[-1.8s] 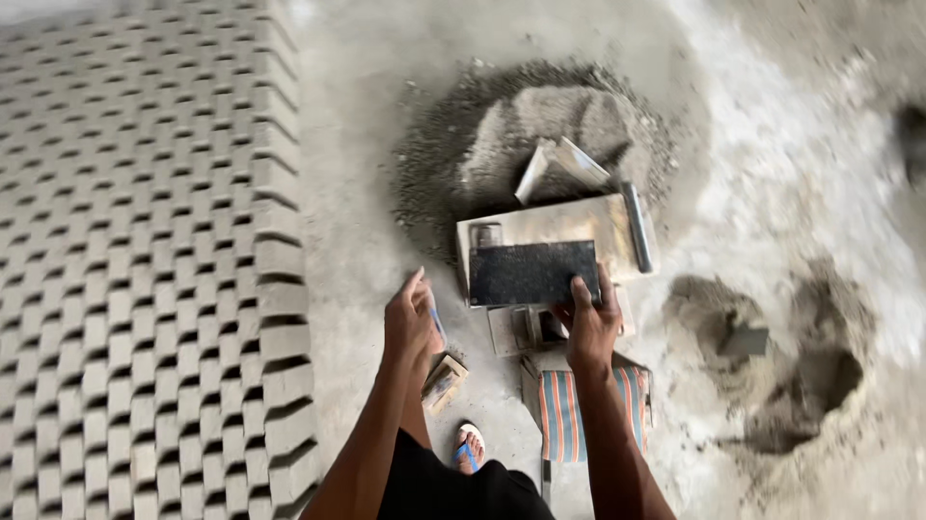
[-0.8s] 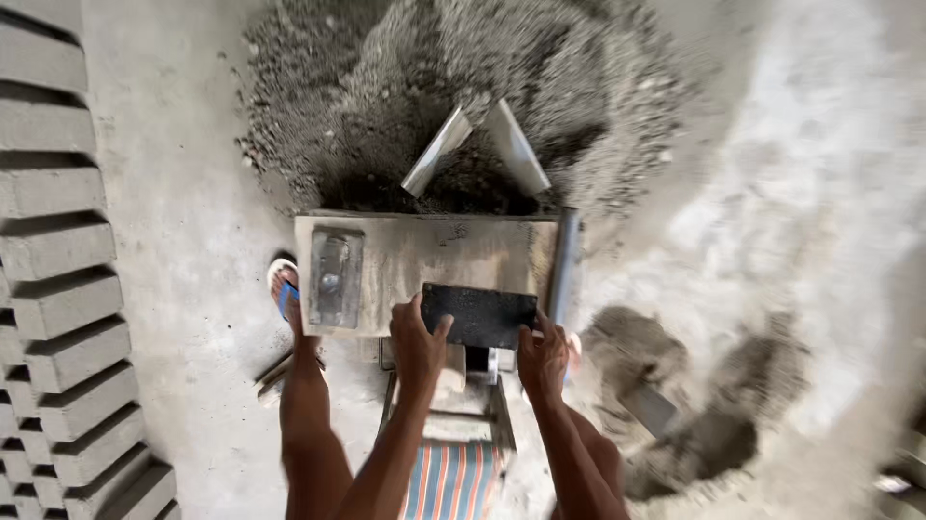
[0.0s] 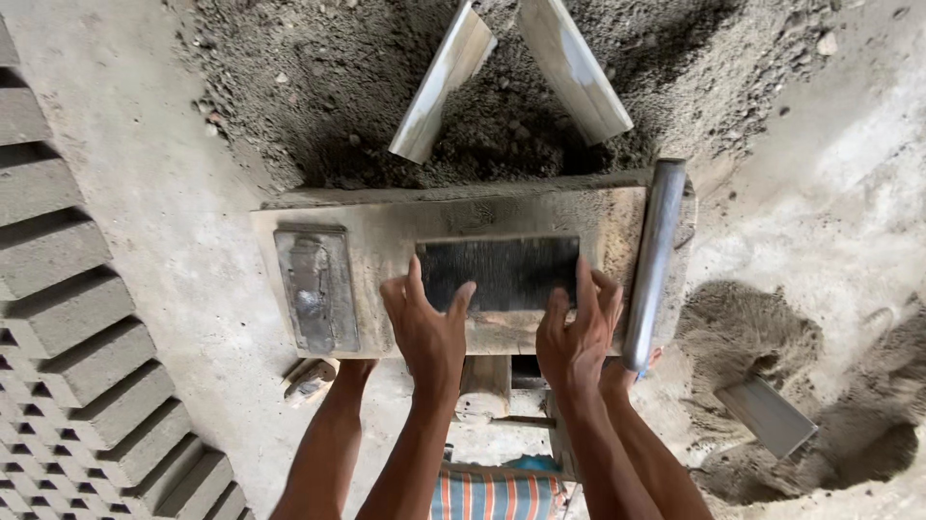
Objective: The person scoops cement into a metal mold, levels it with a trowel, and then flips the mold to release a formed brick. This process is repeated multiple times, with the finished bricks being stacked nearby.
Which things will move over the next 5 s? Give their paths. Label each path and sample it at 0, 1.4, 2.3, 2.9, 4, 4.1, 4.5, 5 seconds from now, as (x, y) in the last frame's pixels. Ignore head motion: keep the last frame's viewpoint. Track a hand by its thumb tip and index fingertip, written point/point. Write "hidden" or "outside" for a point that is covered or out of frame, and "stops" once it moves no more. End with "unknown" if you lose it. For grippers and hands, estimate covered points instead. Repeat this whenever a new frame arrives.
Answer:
black rectangular plate: (496, 273) (487, 293) (487, 293) hidden hidden hidden hidden hidden
metal brick mold with handles: (509, 376) (490, 360) (487, 382) (491, 310) stops
flat metal scraper blade: (441, 82) (441, 82) (441, 82) (441, 82) (369, 77) (357, 123) (410, 84) (387, 86)
flat metal scraper blade: (574, 69) (574, 69) (574, 69) (574, 69) (585, 73) (580, 91) (552, 73) (593, 67)
left hand: (476, 283)/(417, 259) (414, 364)/(397, 344) (331, 378)/(356, 381) (337, 218)/(331, 196) (359, 106)/(357, 103) (344, 130)/(340, 121) (410, 119)/(412, 118) (394, 147)/(381, 120)
right hand: (561, 288)/(582, 255) (570, 374)/(580, 345) (638, 401)/(610, 384) (644, 241)/(656, 215) (592, 93)/(605, 98) (595, 98)/(605, 108) (556, 90)/(546, 106) (584, 121)/(589, 112)

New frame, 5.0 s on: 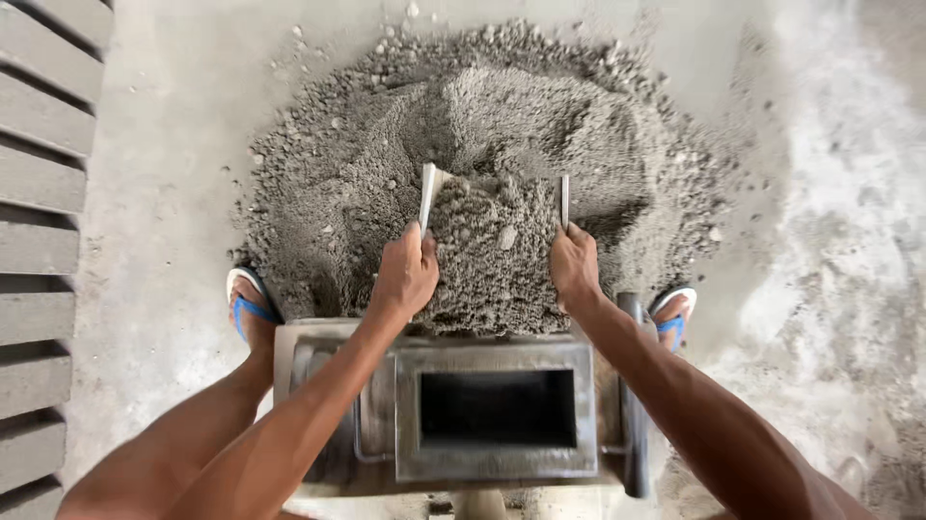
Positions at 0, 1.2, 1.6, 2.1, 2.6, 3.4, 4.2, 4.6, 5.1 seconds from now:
flat metal scraper blade: (430, 205) (482, 372) (439, 232) (424, 217) (388, 222) (428, 362) (509, 397) (438, 358) (444, 379)
flat metal scraper blade: (564, 209) (575, 489) (551, 310) (463, 291) (459, 284) (513, 370) (506, 432) (490, 393) (573, 450)
left hand: (429, 244)/(418, 231) (444, 401)/(463, 382) (410, 291)/(417, 262) (405, 241)/(404, 231) (374, 244)/(367, 227) (420, 448)/(408, 403) (456, 420)/(486, 399) (425, 441)/(414, 399) (417, 440)/(425, 397)
right hand: (564, 237)/(565, 237) outside/(594, 515) (586, 357)/(572, 346) (486, 278)/(477, 274) (485, 286)/(487, 291) (568, 449)/(537, 416) (568, 473)/(566, 477) (562, 454)/(524, 424) (627, 508)/(611, 492)

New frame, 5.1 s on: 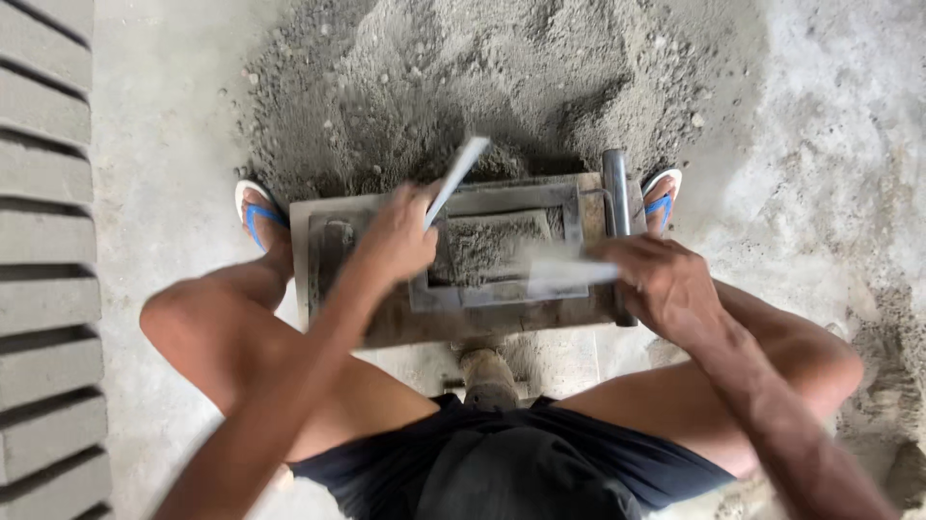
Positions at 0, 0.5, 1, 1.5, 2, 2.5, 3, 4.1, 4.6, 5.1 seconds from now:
flat metal scraper blade: (450, 186) (402, 166) (390, 112) (462, 127) stops
flat metal scraper blade: (569, 269) (636, 205) (586, 113) (527, 110) (535, 114) stops
wooden press block with handle: (297, 440) (297, 440) (297, 440) (297, 440) (297, 440) (286, 445) (93, 221) (505, 228) (487, 246) (487, 234)
metal pipe: (618, 231) (618, 231) (618, 231) (618, 231) (618, 231) (618, 231) (618, 231) (691, 200) (541, 318) (556, 294)
left hand: (431, 238)/(435, 208) (384, 238)/(401, 218) (382, 133)/(378, 115) (435, 125)/(421, 117) (215, 349)/(184, 333) (299, 434)/(285, 430) (81, 236)/(48, 196) (564, 255)/(545, 214) (452, 292)/(444, 216) (456, 287)/(445, 213)
right hand: (614, 280)/(600, 271) (651, 255)/(646, 247) (579, 128)/(590, 134) (533, 102)/(552, 98) (151, 261)/(142, 252) (207, 401)/(217, 391) (398, 125)/(379, 97) (694, 170)/(684, 180) (523, 262)/(518, 287) (529, 247)/(520, 268)

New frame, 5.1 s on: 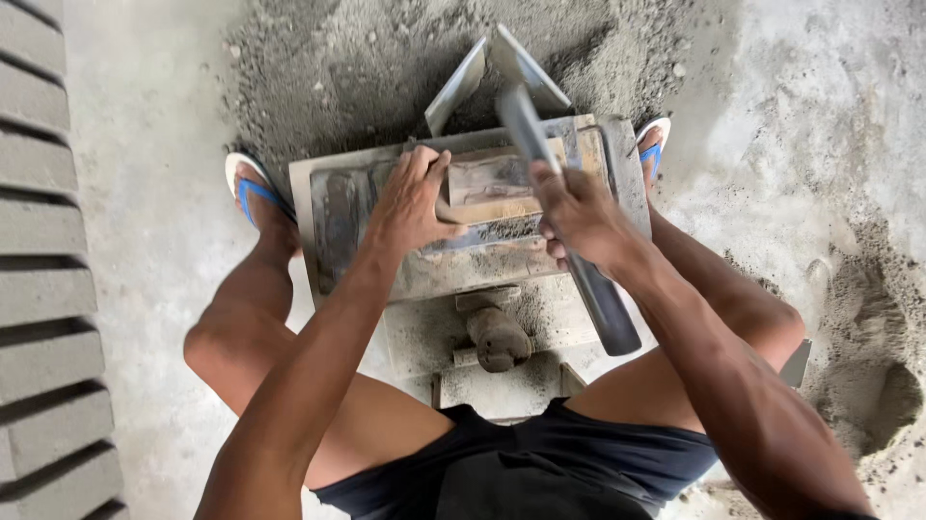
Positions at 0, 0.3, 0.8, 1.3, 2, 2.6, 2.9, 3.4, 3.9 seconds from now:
wooden press block with handle: (489, 182) (490, 182) (484, 187) (488, 181) (492, 185) (489, 187) (502, 167) (142, 275) (291, 412)
metal pipe: (567, 220) (531, 243) (537, 228) (529, 222) (525, 241) (581, 160) (587, 144) (587, 144) hidden
left hand: (463, 235)/(448, 159) (465, 243)/(448, 165) (467, 234)/(446, 160) (477, 231)/(449, 161) (473, 239)/(449, 161) (530, 211)/(503, 163) (529, 203)/(504, 162) (163, 319)/(94, 287) (292, 407)/(257, 411)
right hand: (542, 165)/(531, 198) (542, 198)/(512, 226) (530, 186)/(519, 215) (532, 197)/(519, 222) (524, 208)/(513, 231) (592, 176)/(580, 159) (572, 175)/(554, 164) (142, 300)/(140, 263) (264, 402)/(247, 379)

